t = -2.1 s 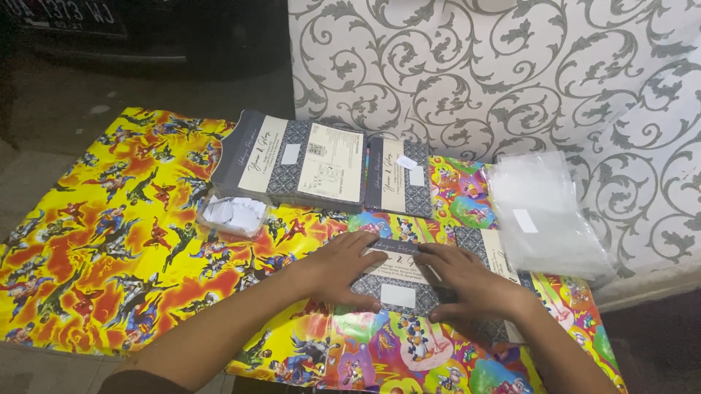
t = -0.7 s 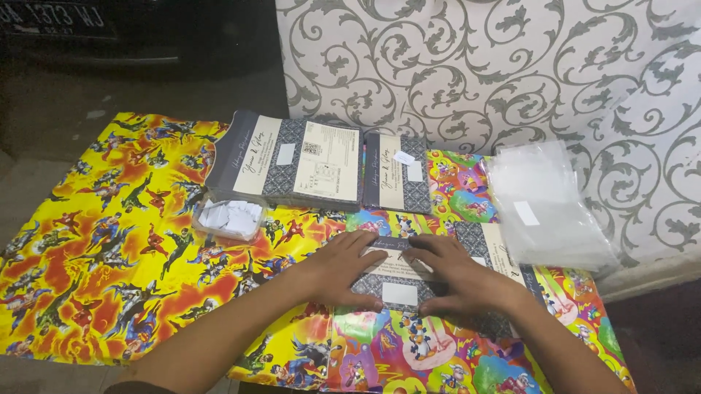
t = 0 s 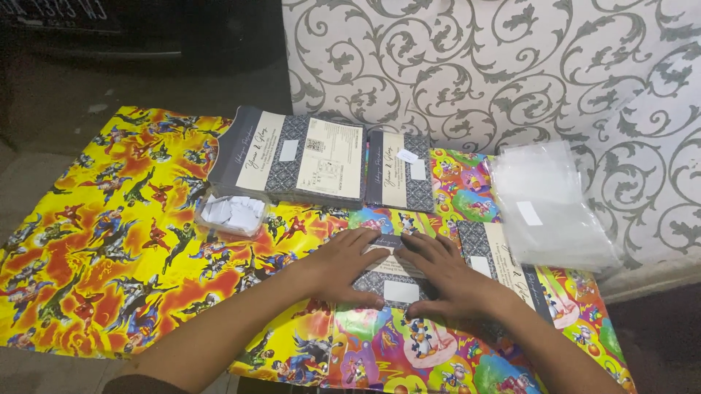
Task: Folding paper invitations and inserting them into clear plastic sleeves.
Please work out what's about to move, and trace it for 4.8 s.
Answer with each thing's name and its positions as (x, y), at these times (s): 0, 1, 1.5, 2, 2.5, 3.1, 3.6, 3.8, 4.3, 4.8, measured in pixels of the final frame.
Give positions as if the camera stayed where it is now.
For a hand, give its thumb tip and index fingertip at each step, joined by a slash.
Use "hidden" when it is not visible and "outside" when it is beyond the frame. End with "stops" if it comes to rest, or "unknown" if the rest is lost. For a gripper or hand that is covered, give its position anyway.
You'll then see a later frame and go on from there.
navy and cream paper invitation: (401, 274) (406, 273) (417, 269) (487, 265) (486, 289) (492, 288) (502, 283) stops
navy and cream paper invitation: (289, 154) (289, 154) (289, 154) (289, 154) (289, 154) (289, 154) (298, 157) (322, 169) (345, 216) (363, 281)
left hand: (381, 306)/(388, 254) (384, 306)/(387, 254) (387, 292)/(391, 238) (375, 267)/(377, 231) (359, 226)/(352, 203) (332, 215)/(341, 195) (334, 214)/(345, 198) (361, 223)/(371, 213) (388, 259)/(391, 237) (389, 289)/(389, 276)
right hand: (406, 315)/(394, 252) (433, 315)/(425, 246) (449, 245)/(439, 234) (523, 251)/(523, 240) (526, 306)/(528, 271) (480, 278)/(481, 249) (457, 262)/(474, 234) (444, 259)/(454, 218) (440, 270)/(425, 257) (416, 278)/(410, 259)

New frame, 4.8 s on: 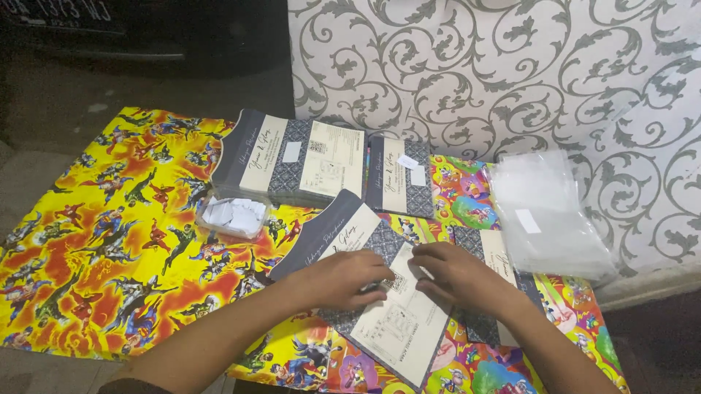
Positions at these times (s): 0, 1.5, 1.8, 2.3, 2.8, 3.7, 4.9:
navy and cream paper invitation: (364, 285) (378, 307) (380, 307) (391, 276) (402, 292) (395, 287) (393, 288)
left hand: (389, 293)/(389, 281) (355, 328)/(398, 289) (364, 346)/(396, 273) (372, 262)/(382, 255) (367, 247)/(359, 235) (390, 286)/(379, 252) (388, 284)/(391, 239)
right hand: (416, 283)/(410, 264) (414, 303)/(415, 279) (416, 340)/(403, 274) (433, 260)/(432, 239) (433, 260)/(432, 241) (401, 281)/(396, 247) (402, 270)/(396, 243)

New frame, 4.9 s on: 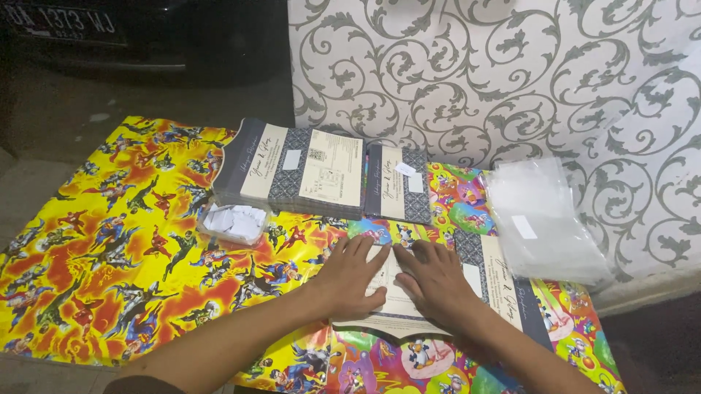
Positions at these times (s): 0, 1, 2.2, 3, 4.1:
left hand: (387, 289)/(390, 245) (393, 282)/(366, 249) (394, 285)/(364, 262) stops
right hand: (401, 276)/(395, 249) (397, 279)/(413, 258) (402, 278)/(417, 255) (398, 277)/(418, 249) (398, 277)/(402, 248)

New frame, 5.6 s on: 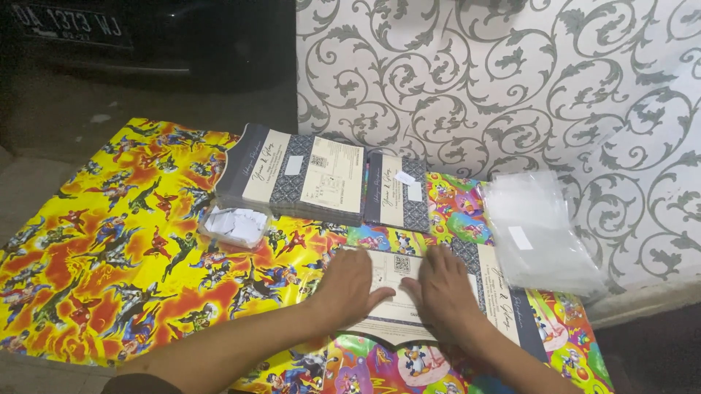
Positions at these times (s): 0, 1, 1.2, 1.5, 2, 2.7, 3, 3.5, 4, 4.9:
left hand: (397, 291)/(360, 275) (391, 294)/(349, 276) (394, 295)/(384, 256) (387, 294)/(346, 264) (392, 291)/(352, 245) (386, 286)/(347, 267) (404, 303)/(378, 256) (400, 298)/(378, 247) (396, 292)/(363, 266) (396, 300)/(383, 250)
right hand: (404, 281)/(424, 264) (408, 281)/(431, 271) (397, 284)/(399, 264) (411, 277)/(432, 268) (405, 284)/(420, 267) (408, 287)/(423, 256) (397, 286)/(392, 255) (402, 283)/(406, 262) (403, 281)/(419, 256) (403, 283)/(405, 253)

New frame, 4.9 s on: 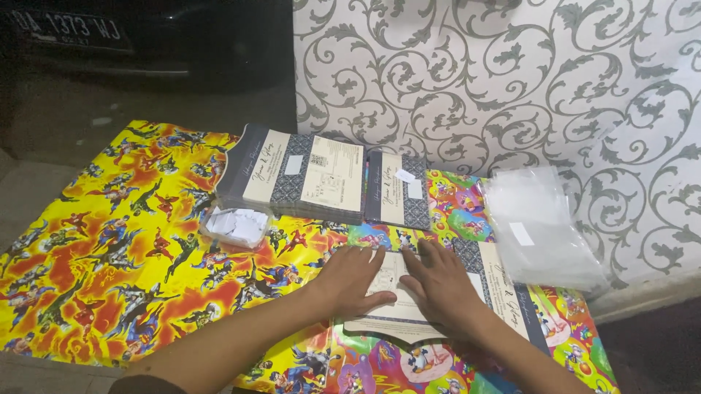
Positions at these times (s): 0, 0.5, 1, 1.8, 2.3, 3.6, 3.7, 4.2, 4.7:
right hand: (404, 281)/(405, 251) (391, 284)/(390, 254) (410, 274)/(424, 265) (401, 286)/(395, 254) (400, 290)/(399, 259) (403, 280)/(404, 253) (417, 271)/(427, 265) (405, 281)/(402, 251) (400, 286)/(403, 256)

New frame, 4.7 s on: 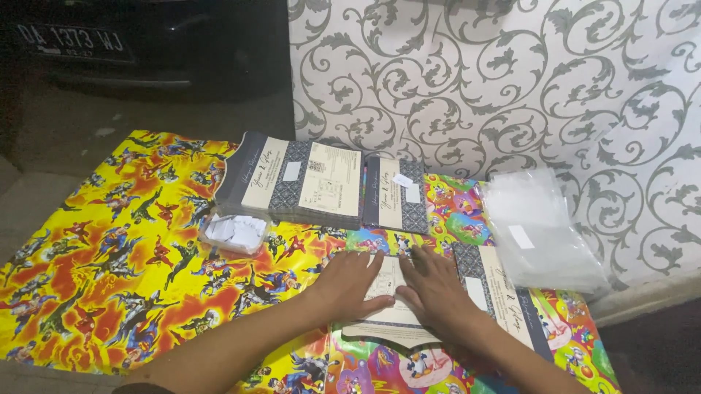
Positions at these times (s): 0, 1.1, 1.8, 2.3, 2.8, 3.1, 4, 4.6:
navy and cream paper invitation: (398, 300) (398, 299) (398, 299) (394, 313) (398, 324) (402, 324) (401, 319) (402, 316)
left hand: (395, 300)/(383, 252) (395, 299)/(382, 253) (394, 299)/(381, 251) (382, 306)/(380, 259) (389, 308)/(391, 276) (384, 314)/(394, 280) (382, 320)/(392, 276) (379, 316)/(392, 273)
right hand: (398, 290)/(401, 260) (398, 295)/(395, 262) (409, 282)/(411, 257) (428, 291)/(446, 294) (412, 290)/(432, 296) (408, 302)/(417, 291) (421, 307)/(427, 298) (414, 262)/(429, 265)

